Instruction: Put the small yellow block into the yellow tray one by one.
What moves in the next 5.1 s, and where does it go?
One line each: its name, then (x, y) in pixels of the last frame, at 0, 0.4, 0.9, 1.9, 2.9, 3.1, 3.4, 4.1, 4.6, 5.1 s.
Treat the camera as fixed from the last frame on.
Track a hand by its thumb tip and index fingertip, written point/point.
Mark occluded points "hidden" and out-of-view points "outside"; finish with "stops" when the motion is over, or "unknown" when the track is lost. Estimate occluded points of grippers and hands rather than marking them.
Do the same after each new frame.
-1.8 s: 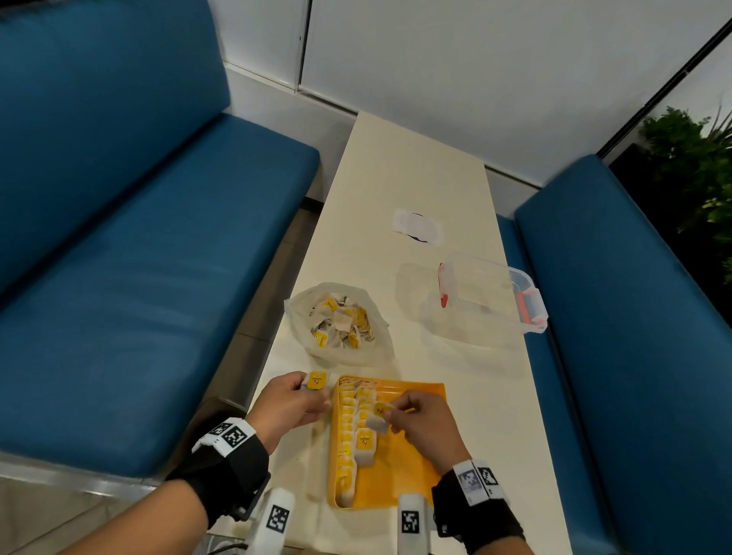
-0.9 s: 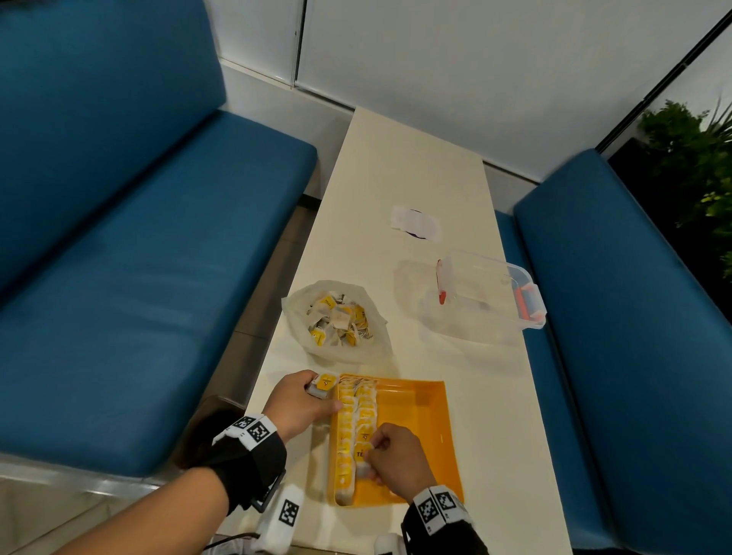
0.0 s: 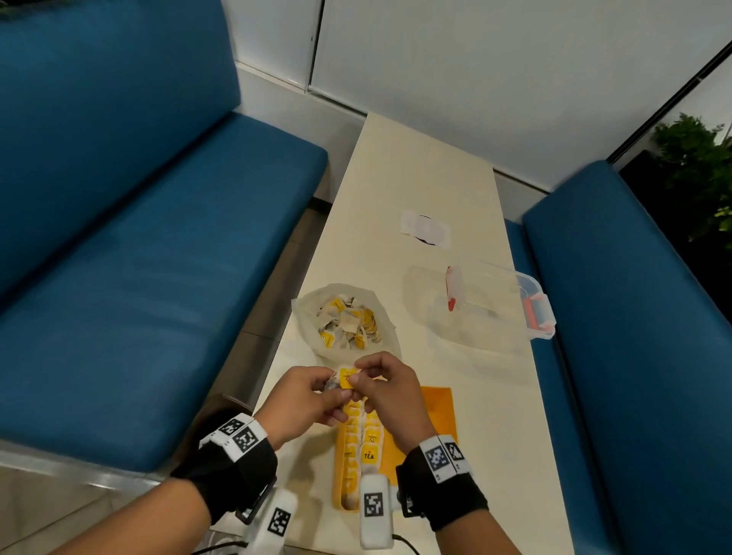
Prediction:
small yellow tea bag block: (347, 378) (349, 384) (379, 396) (375, 467) (371, 463) (371, 463) (371, 463) hidden hidden hidden
small yellow tea bag block: hidden hidden (324, 390) (335, 394) (351, 387) (358, 384) (367, 384) (372, 473) stops
left hand: (348, 393)/(350, 392) (351, 398)/(348, 398) (327, 397)/(324, 404) (354, 415)/(346, 397) (346, 390)/(348, 392) (359, 389)/(358, 395) (358, 397)/(358, 388) (352, 426)/(347, 392) (350, 429)/(346, 394) (337, 320)/(345, 316)
right hand: (354, 379)/(357, 366) (355, 380)/(363, 378) (391, 393)/(393, 396) (380, 464)/(381, 461) (365, 395)/(368, 386) (364, 387)/(366, 388) (376, 386)/(379, 390) (380, 472)/(380, 469) (379, 463)/(380, 461) (376, 332)/(384, 326)

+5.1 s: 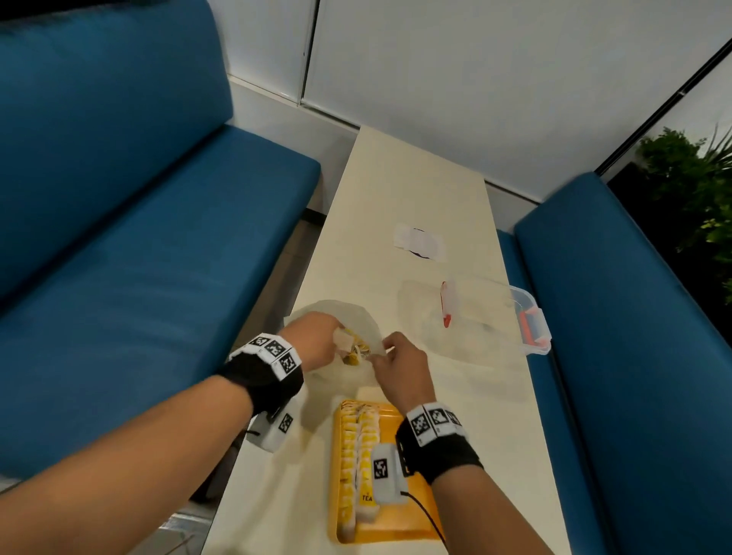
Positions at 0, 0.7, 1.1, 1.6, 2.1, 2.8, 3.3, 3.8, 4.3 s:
translucent plastic bag of tea bags: (347, 339) (356, 340) (364, 336) (366, 340) (368, 343) (370, 344) (363, 343) (366, 348) hidden
left hand: (331, 340)/(340, 335) (354, 360)/(368, 347) (366, 350)/(375, 346) (372, 349)/(369, 351) (367, 356)/(371, 350) (379, 346)/(376, 353) (372, 342)/(386, 346) (368, 304)/(372, 299) (370, 290)/(374, 291)
right hand: (371, 352)/(380, 346) (393, 344)/(390, 346) (399, 342)/(397, 346) (402, 346)/(399, 349) (405, 348)/(401, 353) (415, 348)/(407, 347) (409, 348)/(405, 348) (398, 354)/(400, 356) (367, 374)/(381, 355)

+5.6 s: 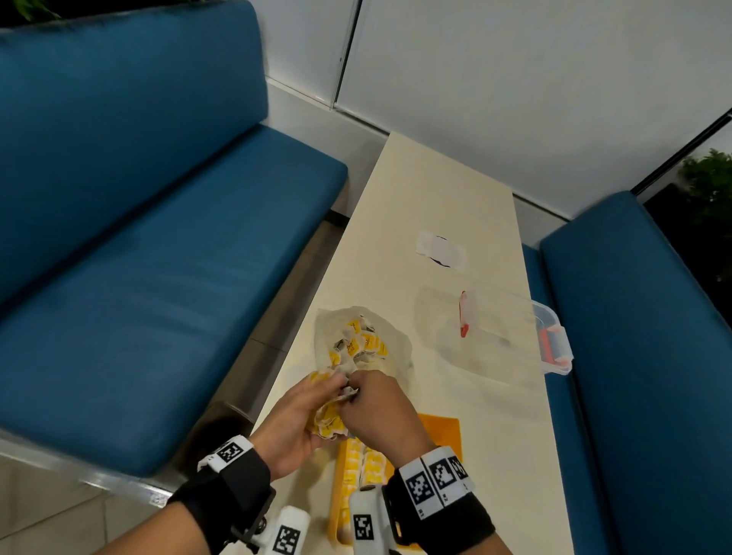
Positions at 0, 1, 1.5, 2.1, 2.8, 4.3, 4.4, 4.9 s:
bunch of yellow tea bag blocks: (329, 407) (294, 416) (310, 425) (331, 436) (344, 452) (335, 435) (332, 433) (325, 431)
small yellow tea bag block: hidden (396, 429) (408, 461) (376, 513) (370, 509) stops
small yellow tea bag block: hidden hidden hidden hidden hidden (358, 418) (364, 413) (387, 435)
left hand: (343, 375)/(357, 374) (312, 395)/(314, 389) (327, 408)/(332, 404) (350, 422)/(355, 416) (368, 440)/(369, 431) (353, 401)/(361, 411) (349, 401)/(359, 410) (344, 397)/(347, 406)
right hand: (343, 398)/(334, 399) (403, 432)/(392, 423) (420, 457)/(421, 456) (389, 515)/(382, 504) (384, 507)/(381, 499) (370, 418)/(367, 418) (376, 412)/(373, 408) (399, 438)/(398, 434)

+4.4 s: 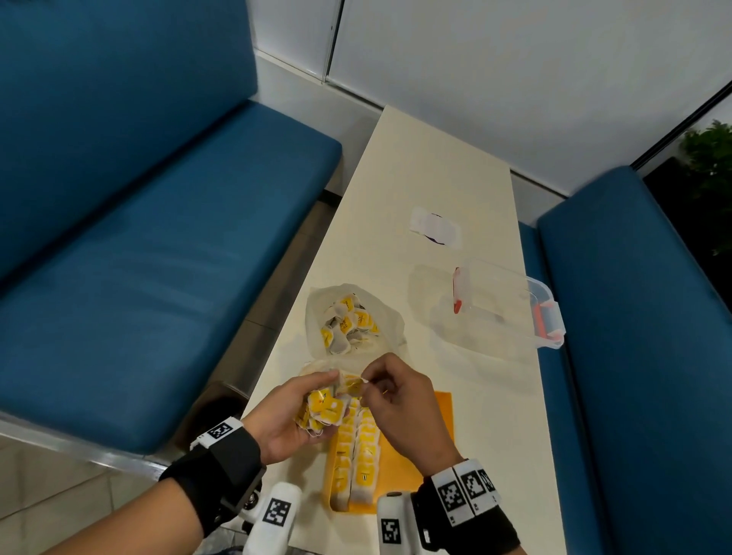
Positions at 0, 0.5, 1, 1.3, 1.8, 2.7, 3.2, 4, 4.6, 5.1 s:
bunch of yellow tea bag blocks: (324, 407) (317, 406) (327, 405) (328, 407) (332, 413) (321, 410) (319, 392) (316, 396) stops
small yellow tea bag block: (353, 386) (377, 407) (375, 469) (365, 483) (362, 488) (340, 494) stops
small yellow tea bag block: hidden hidden hidden hidden hidden (334, 416) (351, 404) (373, 415) (365, 402) (367, 401)
left hand: (340, 375)/(351, 385) (336, 372)/(340, 381) (343, 374)/(347, 381) (344, 376)/(348, 384) (349, 384)/(352, 390) (335, 378)/(343, 384) (334, 365)/(344, 368) (332, 369)/(339, 372) stops
right hand: (367, 385)/(363, 382) (391, 411)/(389, 407) (387, 470)/(387, 463) (380, 486)/(372, 476) (355, 502)/(377, 468) (385, 424)/(394, 427) (351, 412)/(364, 412) (391, 406)/(380, 407) (378, 395)/(375, 396) (377, 394)/(379, 395)

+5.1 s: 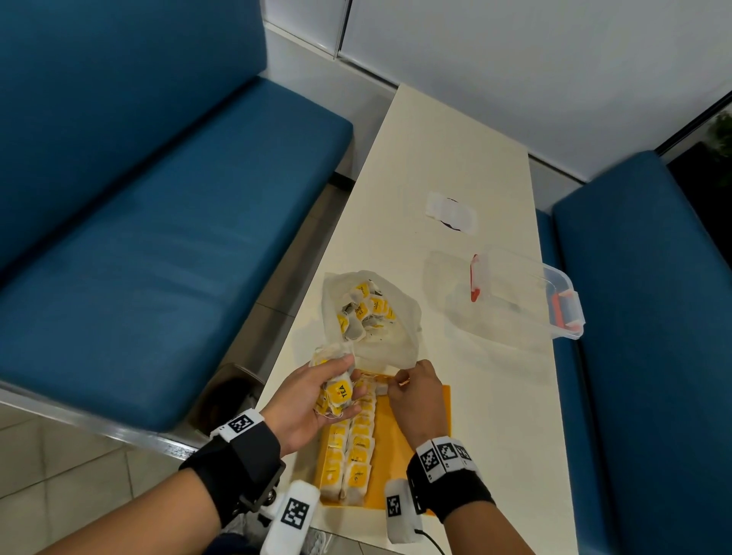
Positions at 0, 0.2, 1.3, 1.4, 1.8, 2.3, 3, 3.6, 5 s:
bunch of yellow tea bag blocks: (334, 385) (336, 385) (346, 395) (342, 395) (340, 394) (338, 392) (338, 393) (345, 390) (340, 381)
small yellow tea bag block: hidden hidden (370, 398) (384, 399) (405, 415) (387, 402) (386, 392) hidden (387, 393)
left hand: (352, 358)/(356, 361) (351, 354)/(359, 363) (359, 362)/(372, 370) (356, 361)/(366, 370) (350, 361)/(360, 371) (349, 362)/(360, 372) (350, 361)/(360, 373) (354, 355)/(373, 366) (348, 350)/(361, 357)
right hand: (394, 381)/(396, 382) (398, 384)/(403, 380) (380, 408)/(381, 405) (396, 400)/(402, 398) (419, 413)/(418, 411) (400, 405)/(390, 398) (376, 403)/(383, 413) (368, 400)/(371, 393) (408, 408)/(415, 409)

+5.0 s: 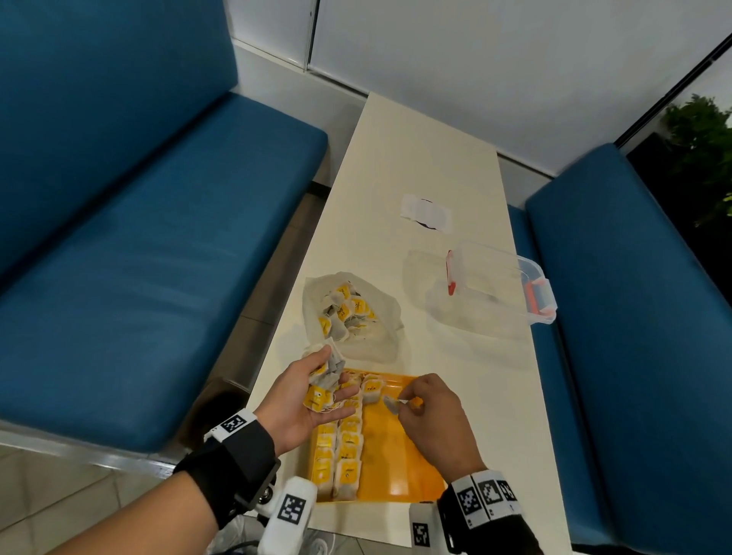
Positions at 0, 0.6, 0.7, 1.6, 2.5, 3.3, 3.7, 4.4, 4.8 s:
bunch of yellow tea bag blocks: (324, 380) (325, 376) (325, 376) (325, 379) (338, 385) (334, 397) (334, 396) (337, 384) (337, 384)
small yellow tea bag block: (393, 404) (386, 408) (382, 413) (375, 391) hidden hidden hidden (373, 390) (373, 390)
small yellow tea bag block: hidden hidden hidden hidden hidden (341, 383) (340, 376) (404, 374) (415, 400)
left hand: (329, 348)/(343, 355) (331, 347)/(344, 354) (330, 347)/(344, 355) (332, 349)/(345, 357) (347, 359)/(360, 369) (340, 349)/(368, 368) (340, 351)/(365, 369) stops
right hand: (392, 400)/(399, 401) (381, 405)/(393, 407) (386, 411)/(389, 409) (377, 396)/(375, 389) (373, 367)/(368, 358) (345, 393)/(333, 364) (351, 378)/(338, 367) (401, 374)/(411, 383) (410, 379)/(417, 392)

